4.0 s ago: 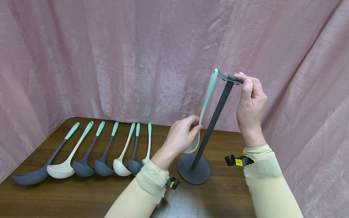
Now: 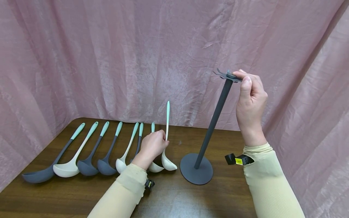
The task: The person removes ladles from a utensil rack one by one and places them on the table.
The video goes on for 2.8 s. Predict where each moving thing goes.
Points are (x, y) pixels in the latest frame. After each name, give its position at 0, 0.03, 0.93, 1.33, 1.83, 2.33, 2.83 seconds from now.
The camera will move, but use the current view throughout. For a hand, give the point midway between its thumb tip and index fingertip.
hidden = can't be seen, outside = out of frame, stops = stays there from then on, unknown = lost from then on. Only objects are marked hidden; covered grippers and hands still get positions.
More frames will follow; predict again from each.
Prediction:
white ladle with mint handle: (167, 136) (167, 136) (165, 140) (165, 142) (165, 145) stops
left hand: (165, 142) (165, 142) (163, 145) (163, 147) (162, 151) stops

